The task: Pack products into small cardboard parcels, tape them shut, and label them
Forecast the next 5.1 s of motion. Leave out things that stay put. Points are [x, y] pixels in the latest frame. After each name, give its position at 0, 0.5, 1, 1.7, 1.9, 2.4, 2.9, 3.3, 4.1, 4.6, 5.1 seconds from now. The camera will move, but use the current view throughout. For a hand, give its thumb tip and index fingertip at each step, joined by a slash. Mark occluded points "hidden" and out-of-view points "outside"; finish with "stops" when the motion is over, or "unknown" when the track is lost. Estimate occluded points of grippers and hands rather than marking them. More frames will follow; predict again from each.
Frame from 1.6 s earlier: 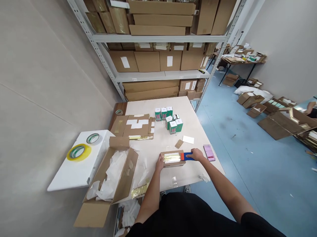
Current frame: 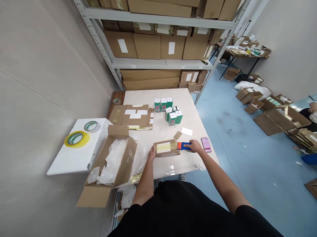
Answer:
small cardboard parcel: [166, 149] [158, 150] [163, 149] [169, 147] [168, 147] [169, 146] [169, 144] [169, 144] [170, 147] [166, 143] [168, 141]
blue and orange tape dispenser: [185, 146] [163, 146] [159, 146] [176, 141] [176, 141] [193, 141] [188, 146] [191, 145] stops
right hand: [184, 145]/[189, 146] [163, 145]/[169, 146] [158, 146]/[164, 144] [174, 142]/[179, 140] [177, 141]/[182, 140] [190, 140]/[195, 140] [184, 147]/[187, 145] [193, 150]/[192, 148] [176, 141]/[175, 140] [175, 143]/[176, 138] [187, 136]/[188, 131]

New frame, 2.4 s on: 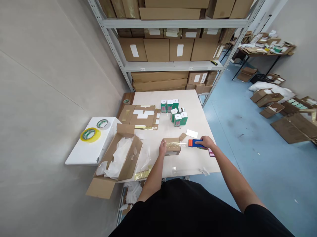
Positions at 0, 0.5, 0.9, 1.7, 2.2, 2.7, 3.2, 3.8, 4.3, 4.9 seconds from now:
blue and orange tape dispenser: [196, 143] [191, 148] [195, 148] stops
white label paper strip: [192, 134] [192, 134] [192, 134] [192, 134] [192, 134] [192, 134] [192, 132] [194, 130] [200, 127] [205, 126]
left hand: [165, 140]/[164, 139] [165, 139]/[164, 139] [164, 140]/[164, 139] [164, 141]/[165, 141] [165, 147]/[166, 144] [176, 151]/[172, 141] [171, 155]/[171, 145] [171, 154]/[170, 144] [191, 130]/[188, 127] [196, 125]/[195, 127]
right hand: [193, 142]/[199, 143] [187, 148]/[190, 147] [196, 153]/[195, 150] [178, 142]/[179, 141] [177, 144]/[179, 139] [190, 137]/[192, 133] [193, 134]/[197, 134] [198, 131]/[197, 132] [202, 129]/[203, 133] [195, 131]/[194, 127]

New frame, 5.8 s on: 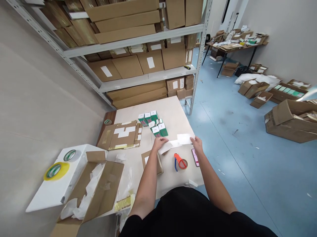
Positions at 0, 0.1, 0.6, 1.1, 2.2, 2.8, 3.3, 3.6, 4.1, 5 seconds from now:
white label paper strip: [176, 142] [177, 143] [169, 155] [175, 145] stops
white shipping label: [185, 139] [187, 140] [178, 144] [165, 140] [161, 138] [167, 164] [169, 161] [169, 161] [161, 153] [159, 137]
left hand: [170, 140]/[168, 141] [169, 139]/[168, 139] [172, 144]/[172, 143] [165, 145]/[165, 144] [161, 142]/[161, 141] [159, 147]/[159, 145] [161, 171]/[154, 162] [160, 173]/[155, 163] [157, 154]/[160, 158] [160, 141]/[159, 139]
right hand: [190, 137]/[190, 139] [191, 137]/[191, 138] [182, 143]/[179, 140] [173, 142]/[174, 136] [171, 146]/[171, 147] [174, 146]/[174, 147] [169, 165]/[168, 163] [170, 175]/[168, 172] unknown

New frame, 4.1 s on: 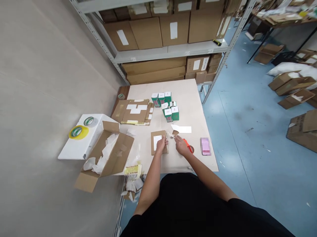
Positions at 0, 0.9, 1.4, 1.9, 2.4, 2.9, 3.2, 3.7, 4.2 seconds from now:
white shipping label: [170, 135] [175, 120] [176, 121] [179, 134] [180, 134] [173, 134] [157, 143] [85, 169] [29, 227]
left hand: [166, 135]/[167, 140] [175, 124]/[173, 122] [175, 125]/[174, 123] [180, 128]/[177, 121] [176, 127]/[181, 132] [167, 133]/[169, 133] [158, 141]/[160, 142] [85, 171]/[96, 172] outside/[39, 228]

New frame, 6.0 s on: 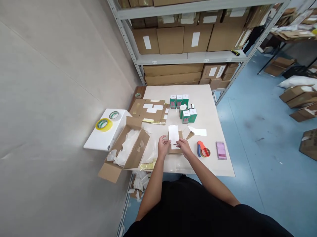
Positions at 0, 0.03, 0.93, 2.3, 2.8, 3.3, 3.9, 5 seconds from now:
small cardboard parcel: [176, 143] [176, 143] [176, 142] [174, 143] [167, 145] [165, 147] [165, 144] [127, 164]
white shipping label: [173, 136] [174, 136] [179, 141] [176, 143] [164, 147] hidden hidden hidden
left hand: [171, 140]/[166, 136] [171, 140]/[166, 136] [176, 146]/[174, 144] [178, 152]/[175, 144] [171, 156]/[162, 147] [165, 159]/[158, 151] [156, 163]/[154, 153] [128, 212]/[111, 206]
right hand: [176, 141]/[176, 142] [176, 141]/[176, 142] [183, 146]/[186, 144] [182, 147]/[181, 145] [172, 150]/[173, 145] [167, 156]/[167, 148] [163, 160]/[165, 149] [134, 197]/[127, 179]

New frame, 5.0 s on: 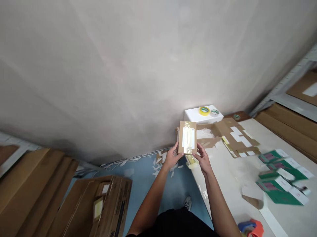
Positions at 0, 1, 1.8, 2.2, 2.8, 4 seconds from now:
small cardboard parcel: [188, 138] [96, 212] [98, 195] [98, 195] hidden hidden
left hand: [184, 153]/[178, 141] outside [39, 223]/[36, 218] [120, 162]/[118, 157] [211, 159]/[210, 154] [234, 165]/[232, 164]
right hand: [193, 153]/[196, 142] [56, 231]/[62, 222] [76, 198]/[82, 193] [138, 162]/[140, 158] [223, 171]/[222, 167] [243, 209]/[247, 212]

